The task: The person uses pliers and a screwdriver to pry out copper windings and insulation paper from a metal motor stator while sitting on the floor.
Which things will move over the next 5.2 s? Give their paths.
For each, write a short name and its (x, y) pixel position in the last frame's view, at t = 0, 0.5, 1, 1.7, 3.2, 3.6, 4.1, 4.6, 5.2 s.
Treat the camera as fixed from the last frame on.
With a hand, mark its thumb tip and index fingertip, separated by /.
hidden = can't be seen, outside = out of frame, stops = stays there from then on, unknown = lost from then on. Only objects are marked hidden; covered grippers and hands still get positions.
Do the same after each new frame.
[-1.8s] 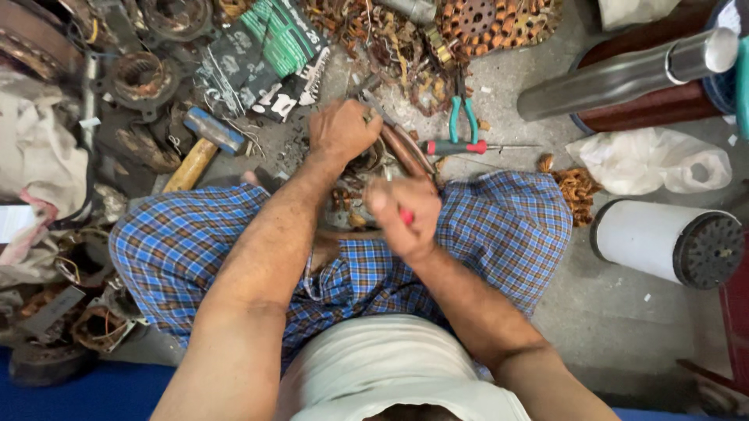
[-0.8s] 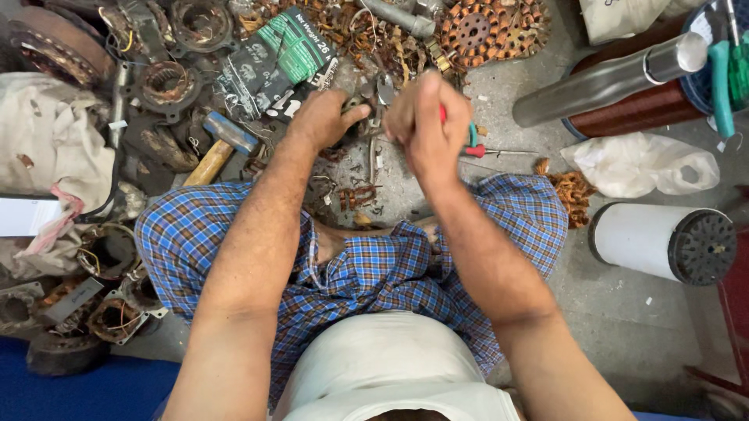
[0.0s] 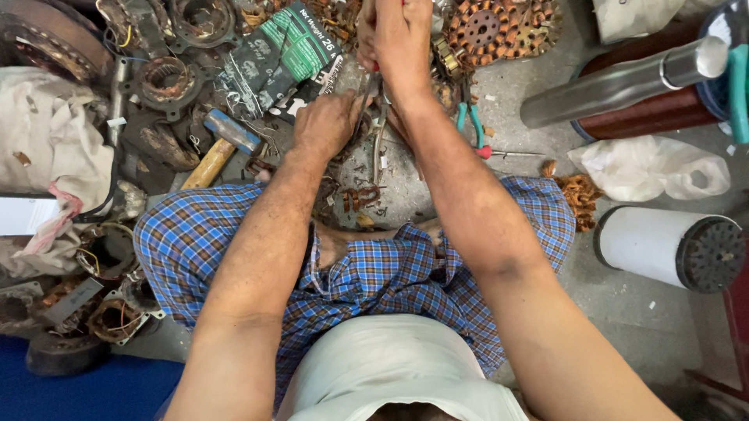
red-handled screwdriver: (376, 70) (372, 64) (383, 187) (386, 129) (390, 129) (380, 122) (350, 90) (375, 106) (403, 78)
small metal motor stator: (346, 129) (345, 125) (351, 135) (342, 144) (343, 135) (345, 139) (342, 141) (348, 150) (361, 151)
left hand: (368, 98)/(353, 96) (364, 100)/(355, 102) (389, 117)/(373, 99) (378, 124)/(349, 131) (372, 132)/(354, 135) (372, 135)/(357, 139) (377, 108)/(375, 106) (382, 133)/(367, 129) (396, 134)/(374, 138)
right hand: outside/(378, 30) outside/(374, 25) (375, 189)/(377, 198) (376, 120)/(371, 150) (436, 73)/(411, 117) (411, 60)/(395, 104) (335, 66)/(340, 73) (378, 35)/(369, 66) outside/(415, 21)

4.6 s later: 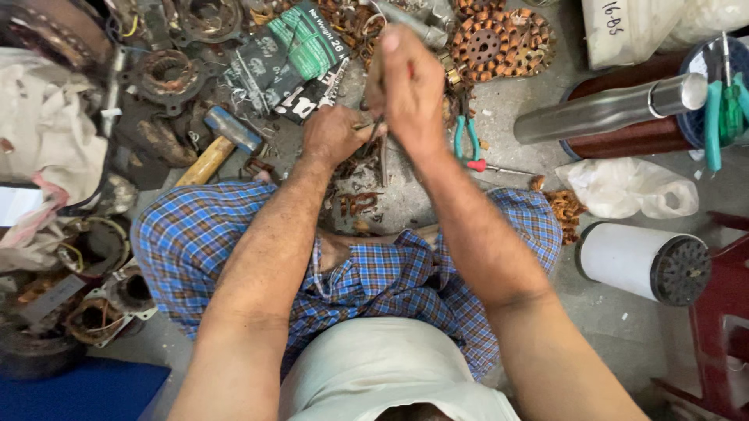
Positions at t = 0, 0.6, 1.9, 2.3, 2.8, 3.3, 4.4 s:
red-handled screwdriver: (392, 105) (415, 81) (411, 126) (410, 106) (406, 119) (414, 217) (406, 105)
small metal motor stator: (350, 147) (362, 149) (364, 151) (372, 150) (359, 147) (368, 118) (373, 162)
left hand: (386, 134)/(370, 128) (399, 135)/(376, 137) (397, 117)/(376, 137) (407, 153)/(382, 136) (399, 134)/(367, 135) (406, 128)/(373, 109) (402, 147)/(379, 146)
right hand: (404, 35)/(388, 65) outside/(432, 26) (414, 84)/(402, 106) (428, 46)/(412, 70) (420, 80)/(400, 124) (385, 256)/(382, 241) (441, 18)/(418, 54)

